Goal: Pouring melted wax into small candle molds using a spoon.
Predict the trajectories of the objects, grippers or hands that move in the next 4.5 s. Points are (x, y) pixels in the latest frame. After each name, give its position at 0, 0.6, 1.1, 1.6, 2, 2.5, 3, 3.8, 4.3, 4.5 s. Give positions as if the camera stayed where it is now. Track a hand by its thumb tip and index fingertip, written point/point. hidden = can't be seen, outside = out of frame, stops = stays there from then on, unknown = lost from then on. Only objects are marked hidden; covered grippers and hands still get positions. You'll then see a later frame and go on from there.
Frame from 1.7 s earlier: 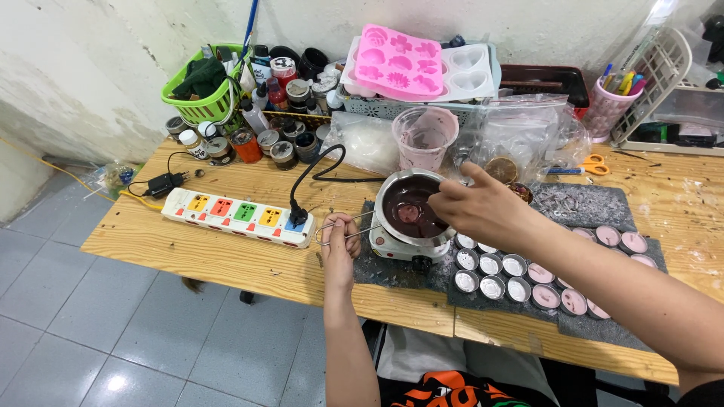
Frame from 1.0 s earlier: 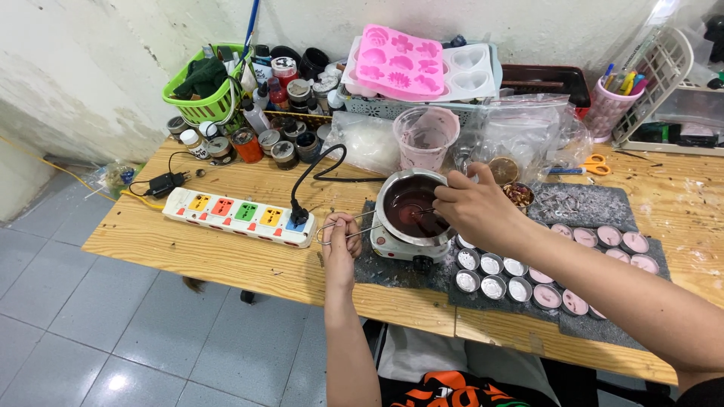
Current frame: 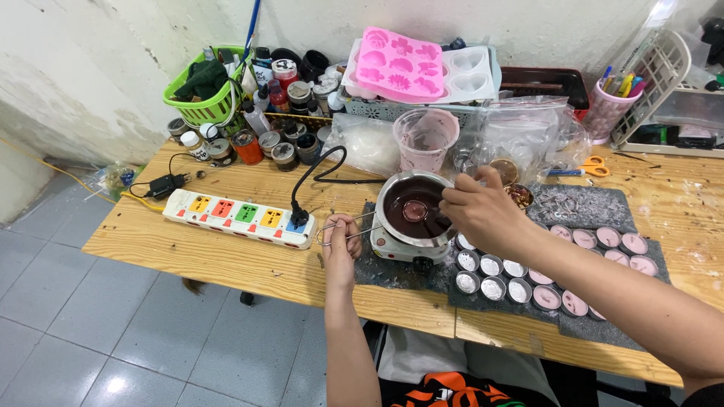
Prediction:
metal tweezers: (433, 211) (437, 211) (437, 201) (467, 228) (477, 229) (482, 230) (485, 229) (485, 226) (488, 226) (506, 223)
small aluminium tealight cup: (415, 210) (426, 204) (417, 207) (434, 223) (443, 221) (447, 220) (449, 217) (449, 216) (452, 214) (465, 213)
right hand: (450, 218)/(446, 212) (453, 222)/(446, 221) (460, 200)/(456, 201) (487, 243)/(483, 234) (494, 248)/(495, 240) (496, 244)/(496, 237) (499, 243)/(502, 235) (501, 240)/(504, 232) (502, 241)/(504, 234) (521, 236)/(523, 230)

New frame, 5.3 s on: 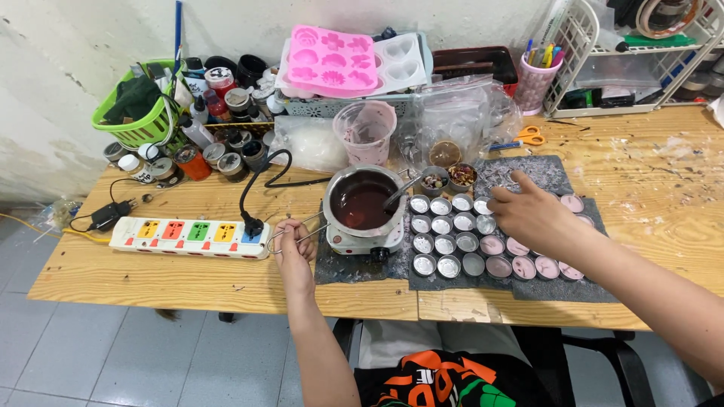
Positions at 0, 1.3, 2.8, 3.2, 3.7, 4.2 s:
metal spoon: (404, 190) (404, 190) (366, 193) (369, 189) stops
right hand: (516, 224)/(513, 225) (458, 228)/(466, 216) (382, 186)/(375, 187) (384, 186)/(381, 182) stops

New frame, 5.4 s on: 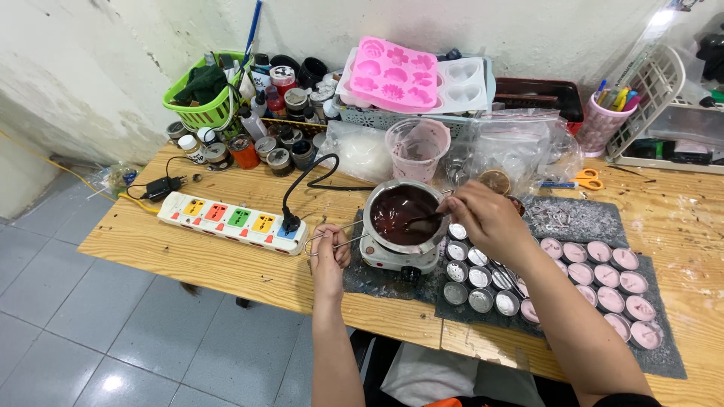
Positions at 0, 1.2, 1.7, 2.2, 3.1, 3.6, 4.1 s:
metal spoon: (428, 217) (433, 212) (430, 196) (434, 214) (436, 213) (430, 202) (430, 200)
right hand: (449, 204)/(443, 209) (452, 188)/(440, 200) (465, 182)/(454, 186) (458, 186)/(443, 199) (459, 185)/(446, 198) (463, 182)/(451, 187) (445, 205)/(442, 203)

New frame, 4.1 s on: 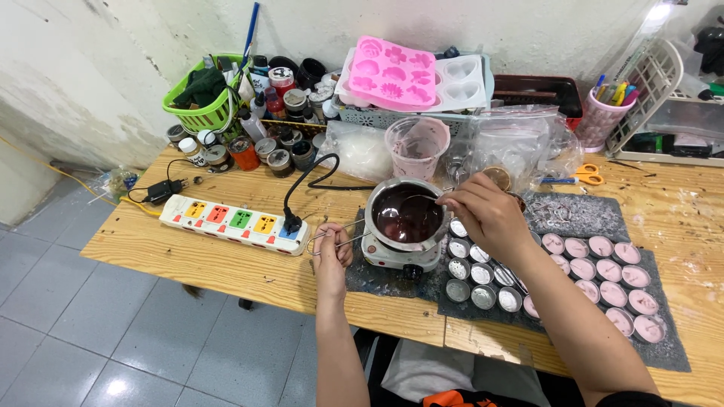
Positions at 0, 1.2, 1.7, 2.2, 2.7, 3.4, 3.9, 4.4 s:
metal spoon: (430, 199) (432, 213) (431, 225) (422, 217) (433, 207) stops
right hand: (445, 204)/(442, 201) (453, 208)/(449, 208) (442, 222)/(438, 223) (445, 213)/(440, 212) (453, 195)/(448, 201) (455, 190)/(448, 196) (470, 175)/(455, 189) (459, 190)/(451, 197)

